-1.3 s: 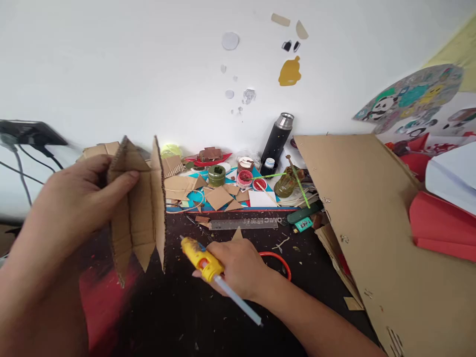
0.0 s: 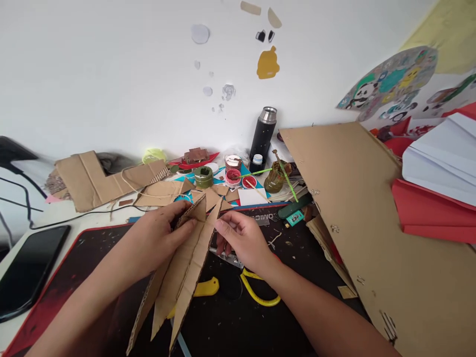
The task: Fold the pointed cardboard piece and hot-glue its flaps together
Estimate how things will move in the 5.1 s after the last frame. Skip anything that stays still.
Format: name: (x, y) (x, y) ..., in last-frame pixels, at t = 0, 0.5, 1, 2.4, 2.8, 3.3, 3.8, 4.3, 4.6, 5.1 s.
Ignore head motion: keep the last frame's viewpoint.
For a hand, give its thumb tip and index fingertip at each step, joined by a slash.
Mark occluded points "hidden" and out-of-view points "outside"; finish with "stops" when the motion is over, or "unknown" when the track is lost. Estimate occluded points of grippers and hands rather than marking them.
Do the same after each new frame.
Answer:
pointed folded cardboard piece: (181, 266) (185, 270) (183, 277) (186, 282) (185, 284) (185, 288) (186, 287) (189, 282) stops
left hand: (196, 219)/(191, 223) (201, 223)/(197, 227) (202, 224)/(200, 230) (199, 229)/(201, 237) (198, 228)/(204, 234) (196, 230)/(203, 235) (196, 233)/(204, 236) (195, 236)/(203, 240) (200, 224)/(203, 235) (201, 224)/(205, 234)
right hand: (211, 219)/(216, 230) (213, 219)/(217, 230) (210, 222)/(217, 235) (209, 228)/(218, 240) (208, 226)/(218, 239) (208, 227)/(218, 240) (207, 226)/(218, 237) (208, 226)/(219, 236) stops

